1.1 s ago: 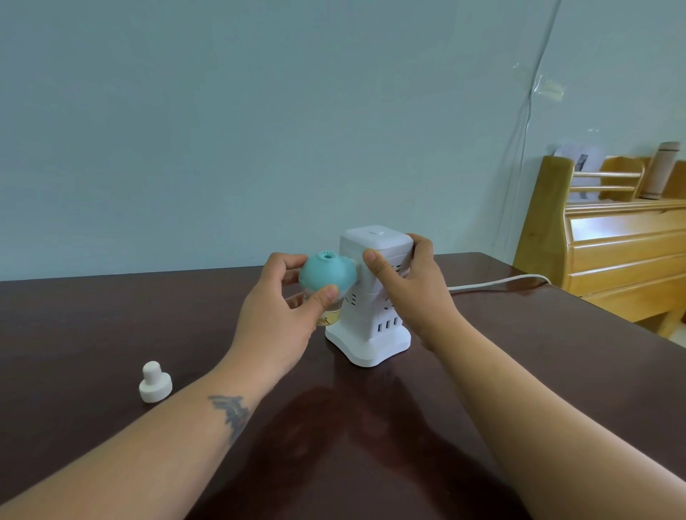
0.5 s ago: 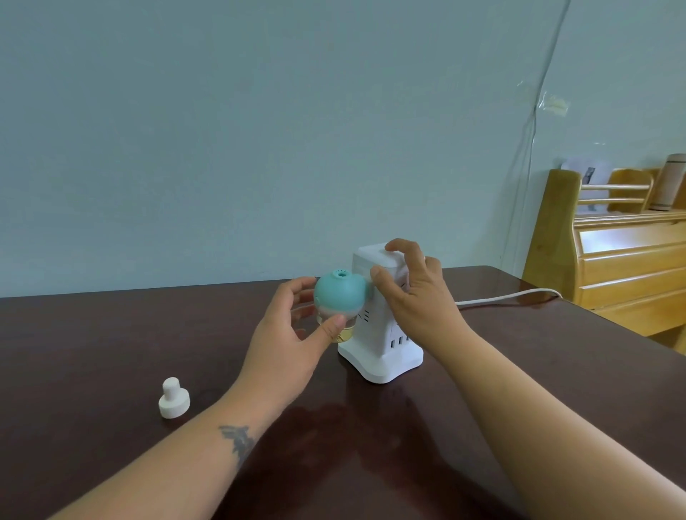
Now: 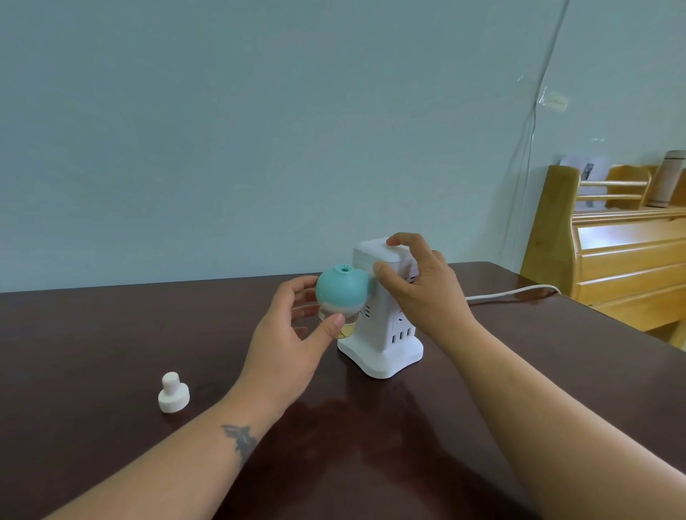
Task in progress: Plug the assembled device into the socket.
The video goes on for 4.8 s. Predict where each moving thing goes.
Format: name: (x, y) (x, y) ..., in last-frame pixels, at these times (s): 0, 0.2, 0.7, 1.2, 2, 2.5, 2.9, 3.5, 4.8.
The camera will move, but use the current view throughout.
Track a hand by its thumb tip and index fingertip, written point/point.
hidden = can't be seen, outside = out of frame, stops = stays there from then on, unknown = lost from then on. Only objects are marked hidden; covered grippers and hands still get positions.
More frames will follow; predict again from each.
teal plug-in mosquito repellent with bottle: (343, 295) (356, 298) (378, 302) (379, 303) (376, 304) (377, 304) (378, 305) (377, 305) (373, 297)
white tower power strip: (384, 310) (390, 309) (402, 311) (403, 311) (400, 312) (400, 312) (400, 312) (400, 312) (405, 307)
left hand: (345, 317)/(327, 281) (351, 320)/(334, 284) (365, 329)/(355, 292) (365, 331)/(357, 293) (358, 311)/(356, 270) (359, 305)/(358, 271) (360, 307)/(359, 272) (344, 302)/(357, 270) (322, 329)/(330, 312)
right hand: (378, 265)/(384, 243) (388, 265)/(391, 244) (406, 263)/(400, 247) (407, 264)/(403, 247) (392, 285)/(394, 267) (385, 298)/(387, 270) (385, 299)/(388, 274) (389, 301)/(391, 270) (394, 341)/(418, 300)

